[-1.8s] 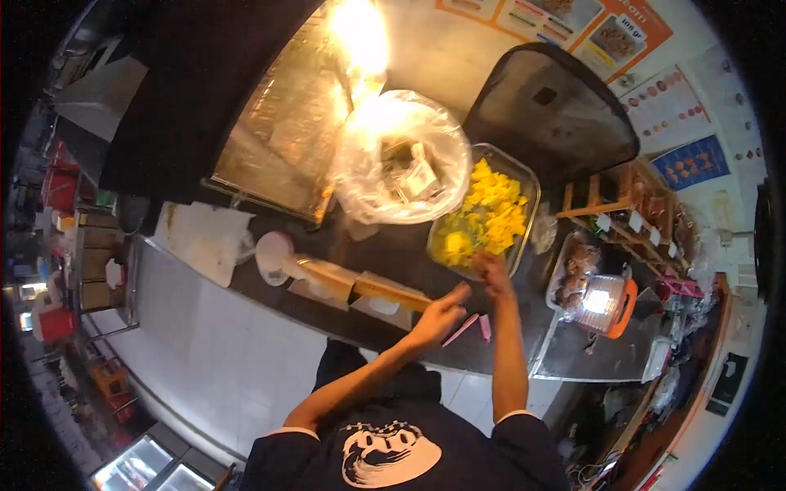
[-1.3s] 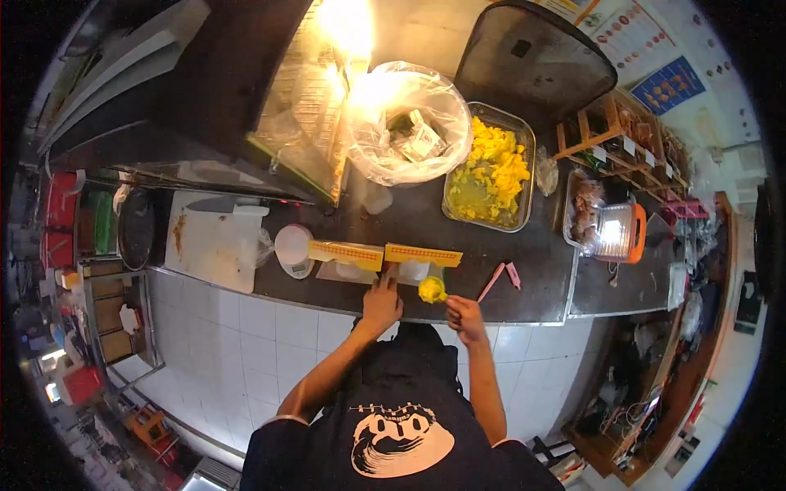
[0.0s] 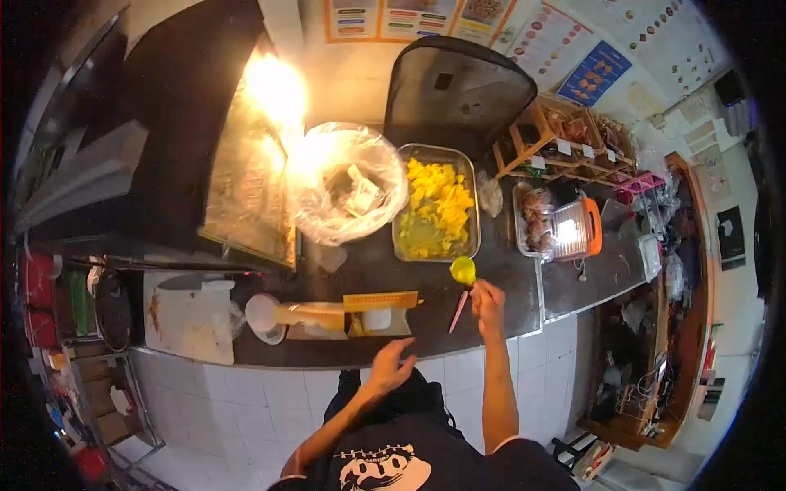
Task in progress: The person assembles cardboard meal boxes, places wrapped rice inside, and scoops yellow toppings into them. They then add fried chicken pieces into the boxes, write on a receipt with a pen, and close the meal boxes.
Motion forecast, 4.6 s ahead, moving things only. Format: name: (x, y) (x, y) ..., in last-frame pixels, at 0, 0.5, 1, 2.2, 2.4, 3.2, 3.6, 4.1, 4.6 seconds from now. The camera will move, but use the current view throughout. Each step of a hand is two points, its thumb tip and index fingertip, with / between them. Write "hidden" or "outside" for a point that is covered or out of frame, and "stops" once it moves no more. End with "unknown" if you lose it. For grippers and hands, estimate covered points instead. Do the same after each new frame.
yellow-green plastic scoop: (463, 270) (426, 204) (411, 224) (430, 236) (437, 233) (405, 238) (407, 244) (440, 232) (315, 353)
left hand: (413, 363)/(410, 334) (423, 248)/(402, 257) (409, 247)/(407, 252) (310, 353)/(315, 356) (297, 352)/(300, 357) (397, 248)/(403, 243) (400, 245)/(403, 250) (393, 337)/(395, 339) (284, 326)/(283, 327)
right hand: (475, 284)/(476, 295) (426, 215)/(429, 215) (424, 238)/(426, 237) (445, 243)/(444, 249) (448, 235)/(453, 245) (417, 251)/(419, 252) (422, 244)/(424, 246) (461, 233)/(464, 242) (332, 352)/(331, 359)

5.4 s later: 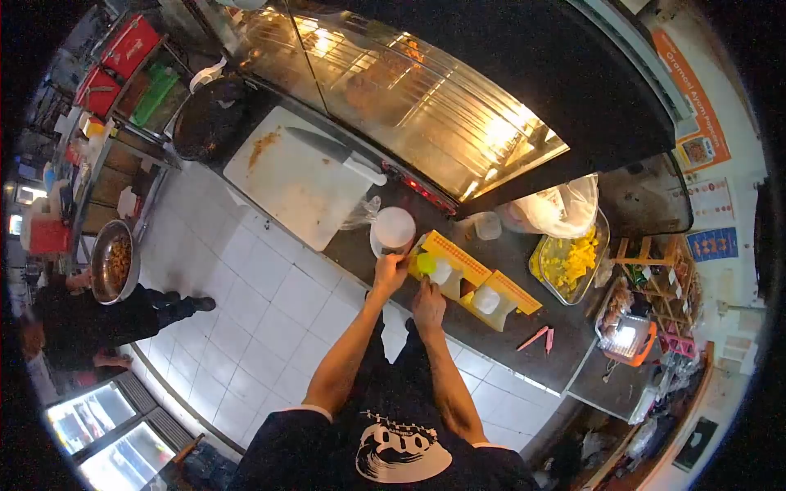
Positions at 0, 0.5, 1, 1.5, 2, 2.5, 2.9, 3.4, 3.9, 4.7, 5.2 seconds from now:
yellow-green plastic scoop: (425, 264) (567, 314) (560, 263) stops
yellow cardboard meal box: (445, 265) (443, 268) (441, 270) (426, 275) (418, 280) (421, 283) (367, 218) (370, 215) (361, 209) stops
yellow cardboard meal box: (497, 298) (497, 298) (497, 298) (497, 298) (497, 298) (497, 298) (497, 298) (497, 298) (497, 298) (468, 268) (461, 261)
left hand: (407, 265)/(407, 256) (402, 272)/(399, 263) (399, 304)/(395, 297) (388, 280)/(378, 275) (378, 282)/(380, 276) (369, 287)/(368, 283) (327, 220)/(325, 221) (282, 215)/(278, 212) (298, 289)/(296, 290) (376, 358)/(373, 355) (440, 360)/(446, 350)
right hand: (421, 288)/(425, 279) (572, 335)/(567, 343) (540, 311)/(539, 311) (502, 342)/(500, 343) (441, 297)/(447, 300) (435, 303)/(438, 305) (397, 247)/(400, 252) (395, 238)/(397, 241) (502, 350)/(504, 351) (485, 302)/(487, 296) (468, 330)/(445, 319)

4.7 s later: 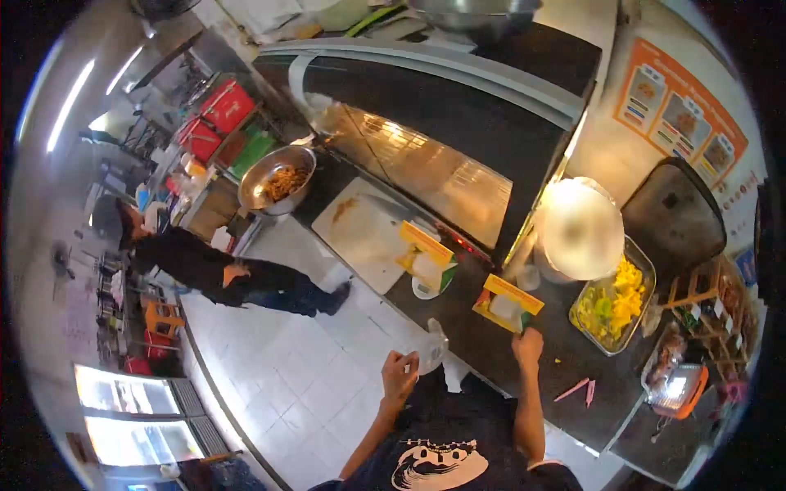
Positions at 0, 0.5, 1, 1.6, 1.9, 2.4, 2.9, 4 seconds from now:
yellow cardboard meal box: (426, 259) (426, 259) (426, 259) (426, 259) (426, 259) (426, 259) (426, 259) (413, 246)
handful of fried chicken pieces: hidden hidden hidden hidden hidden hidden (308, 184) (438, 288)
left hand: (416, 358)/(415, 356) (459, 354)/(462, 342) (429, 347)/(427, 336) (274, 280)/(271, 275) (246, 255)/(245, 255) (241, 241)/(243, 242) (249, 237)/(251, 238) (389, 251)/(391, 239)
right hand: (518, 332)/(521, 327) (483, 333)/(468, 325) (416, 286)/(394, 273) (282, 201)/(292, 180) (272, 183)/(277, 174) (277, 169)/(279, 160) (279, 167)/(282, 162) (424, 257)/(424, 259)

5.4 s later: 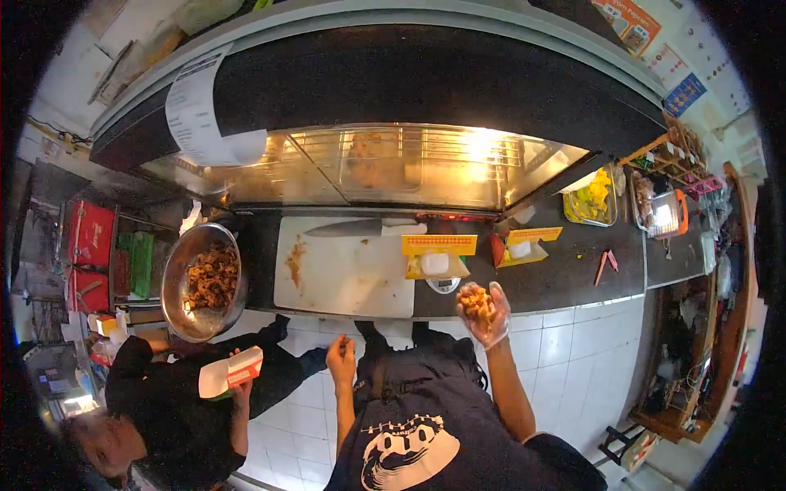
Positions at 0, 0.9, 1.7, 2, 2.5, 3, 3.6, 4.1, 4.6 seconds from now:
yellow cardboard meal box: (437, 257) (437, 257) (450, 254) (446, 255) (446, 255) (446, 255) (446, 255) (448, 258) (452, 251)
handful of fried chicken pieces: (475, 303) (377, 266) (374, 259) (374, 259) (374, 259) (371, 254) (420, 300) (465, 276) (474, 259)
left hand: (352, 341)/(346, 333) (322, 335)/(311, 325) (419, 266)/(411, 255) (420, 267)/(412, 259) (355, 316)/(349, 307) (323, 356)/(321, 351) (399, 248)/(395, 238) (421, 267)/(414, 258) (417, 266)/(410, 254)
right hand: (494, 285)/(475, 285) (368, 294)/(370, 269) (477, 255)/(475, 262) (473, 256)/(474, 262) (433, 307)/(441, 295) (356, 273)/(362, 252) (426, 283)/(411, 286) (475, 261)/(460, 260) (462, 245)/(464, 245)

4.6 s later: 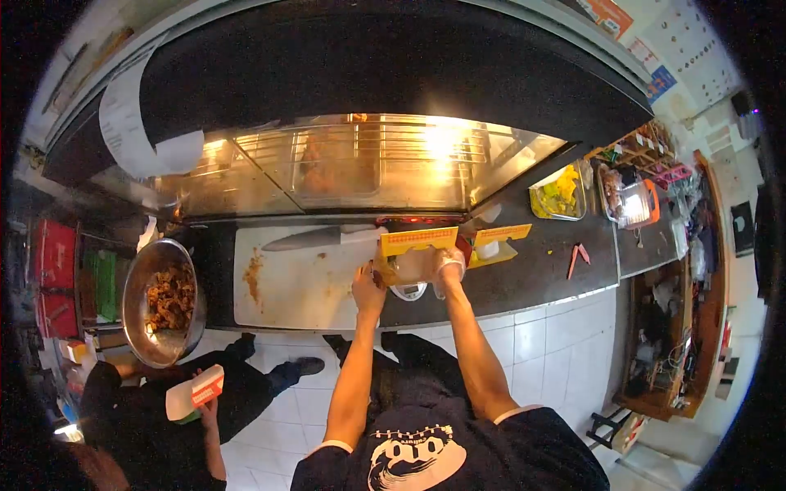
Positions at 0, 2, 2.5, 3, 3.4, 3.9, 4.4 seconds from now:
small handful of fried chicken pieces: hidden hidden (177, 284) (309, 333) (444, 262) (437, 265) (437, 265)
left hand: (380, 274)/(372, 262) (289, 431)/(287, 429) (288, 425)/(285, 424) (281, 385)/(280, 381) (302, 375)/(299, 369) (301, 376)/(298, 371) (303, 366)/(300, 362)
right hand: (426, 249)/(428, 249) (160, 301)/(161, 297) (176, 287)/(175, 283) (307, 329)/(301, 323) (444, 268)/(451, 259) (469, 278)/(487, 270) (478, 324)/(489, 316)

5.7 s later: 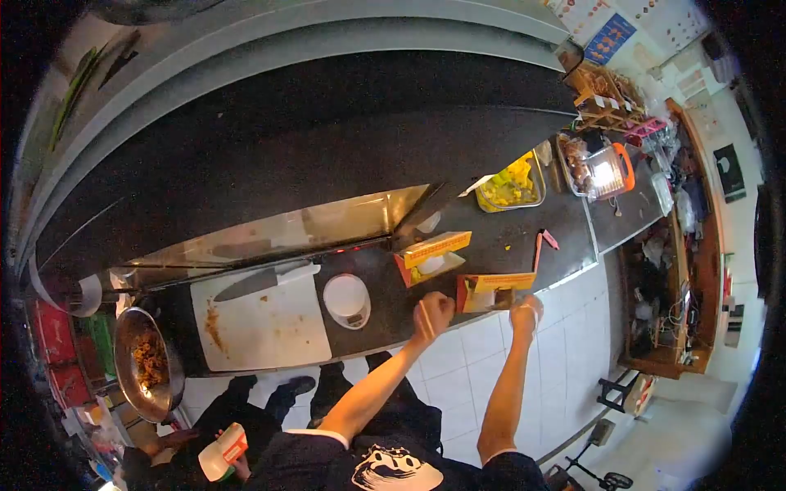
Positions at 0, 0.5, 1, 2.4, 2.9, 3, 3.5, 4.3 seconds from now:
yellow cardboard meal box: (431, 259) (431, 258) (345, 296) (335, 290) (326, 296) stops
left hand: (451, 303)/(444, 296) (400, 279)/(395, 276) (315, 316)/(310, 305) (323, 339)/(320, 327) (258, 426)/(251, 421) (260, 433)/(252, 428) (256, 427)/(254, 422) (283, 442)/(280, 438)
right hand: (514, 296)/(520, 302) (444, 249)/(441, 249) (385, 291)/(385, 281) (371, 291)/(380, 290) (314, 408)/(317, 397) (284, 417)/(290, 408) (363, 324)/(372, 324) (181, 384)/(185, 377)

